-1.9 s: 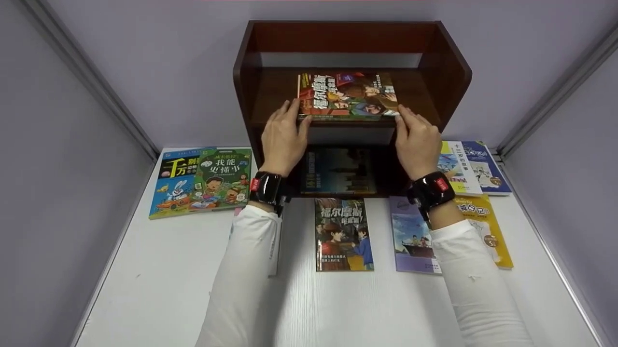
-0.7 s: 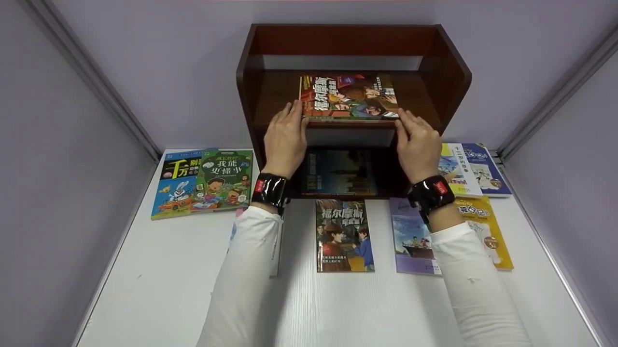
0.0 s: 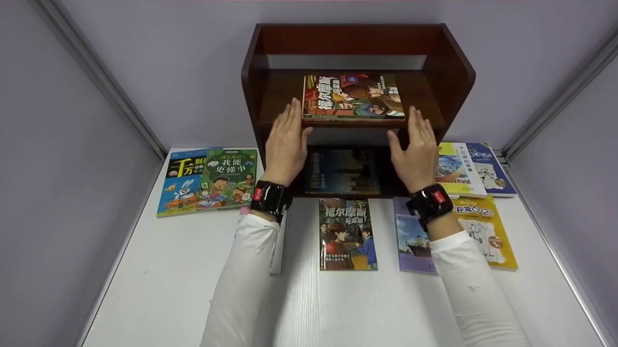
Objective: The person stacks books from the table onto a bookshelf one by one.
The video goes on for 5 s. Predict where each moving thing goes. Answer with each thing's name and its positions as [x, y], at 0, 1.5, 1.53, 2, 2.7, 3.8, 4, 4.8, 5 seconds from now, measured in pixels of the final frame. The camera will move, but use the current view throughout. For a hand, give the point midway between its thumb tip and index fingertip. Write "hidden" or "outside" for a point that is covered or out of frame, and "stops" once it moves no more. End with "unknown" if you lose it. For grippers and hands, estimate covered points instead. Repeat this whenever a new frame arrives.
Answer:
blue book with cartoon rabbit cover: [182, 182] [182, 182] [182, 182] [182, 182] [186, 180] [177, 171] [171, 174] [210, 207] [222, 217]
left hand: [303, 113] [258, 194] [255, 195] [214, 196] [172, 208] [147, 187] [142, 186] [183, 227] [194, 237]
right hand: [401, 118] [351, 231] [350, 233] [348, 251] [358, 256] [361, 257] [359, 257] stops

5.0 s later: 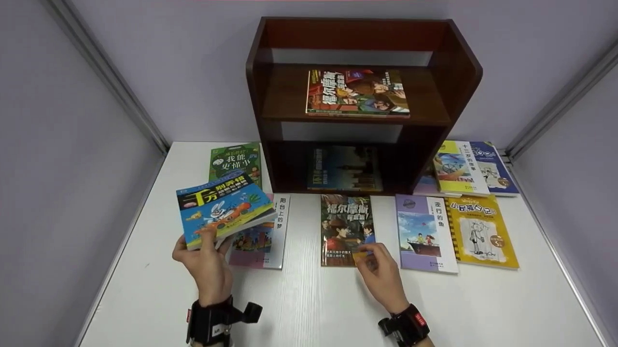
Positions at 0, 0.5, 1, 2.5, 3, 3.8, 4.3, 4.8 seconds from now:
blue book with cartoon rabbit cover: [225, 210] [268, 221] [315, 217] [346, 217] [352, 227] [357, 220] [349, 215] [351, 201]
left hand: [196, 230] [237, 241] [286, 238] [296, 210] [306, 206] [308, 212] [302, 212] [310, 203]
right hand: [355, 253] [350, 253] [360, 246] [396, 228] [405, 220] [408, 215] [389, 229] [385, 217]

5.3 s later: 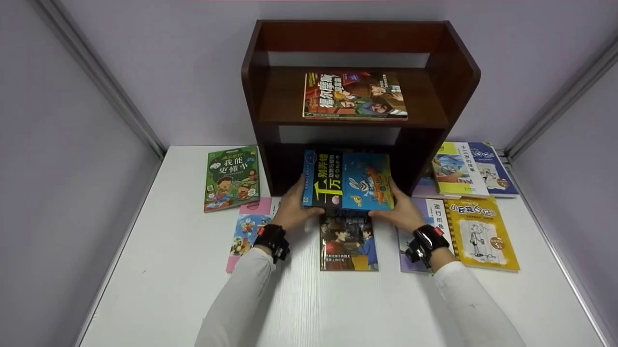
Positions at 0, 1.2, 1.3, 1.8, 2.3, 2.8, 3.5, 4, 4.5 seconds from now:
blue book with cartoon rabbit cover: [348, 180] [346, 171] [346, 171] [346, 166] stops
right hand: [380, 193] [373, 187] [374, 186] [375, 183] [373, 184] [374, 184] [374, 183] [379, 181] [389, 182]

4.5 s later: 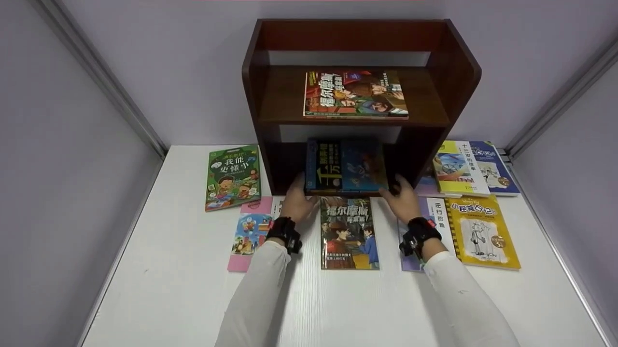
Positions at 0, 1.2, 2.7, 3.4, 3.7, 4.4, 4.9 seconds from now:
Sherlock Holmes book with green-brown cover and boy in blue: [349, 232] [348, 233] [350, 229] [357, 219] [357, 217] [356, 232] [357, 232]
left hand: [308, 184] [325, 232] [329, 234] [328, 231] [326, 231] [322, 219] [321, 222]
right hand: [390, 181] [376, 228] [374, 241] [373, 239] [380, 234] [389, 234] [396, 218]

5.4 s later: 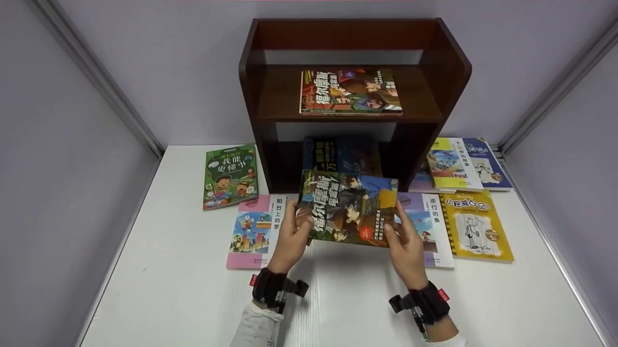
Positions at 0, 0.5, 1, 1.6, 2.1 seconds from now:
Sherlock Holmes book with green-brown cover and boy in blue: [349, 208] [347, 199] [355, 179] [360, 133] [353, 108]
left hand: [308, 208] [303, 196] [313, 182] [311, 139] [308, 115]
right hand: [392, 213] [382, 217] [395, 194] [405, 148] [393, 116]

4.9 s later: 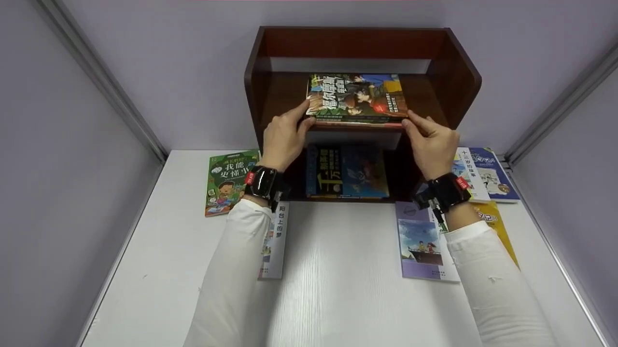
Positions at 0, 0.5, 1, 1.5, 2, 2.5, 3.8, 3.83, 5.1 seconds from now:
left hand: [312, 107] [313, 108] [314, 108] [313, 108] [304, 115] [301, 135] [257, 199] [256, 199] [233, 189]
right hand: [405, 114] [404, 116] [404, 115] [405, 115] [405, 125] [406, 143] [359, 241] [359, 242] [359, 249]

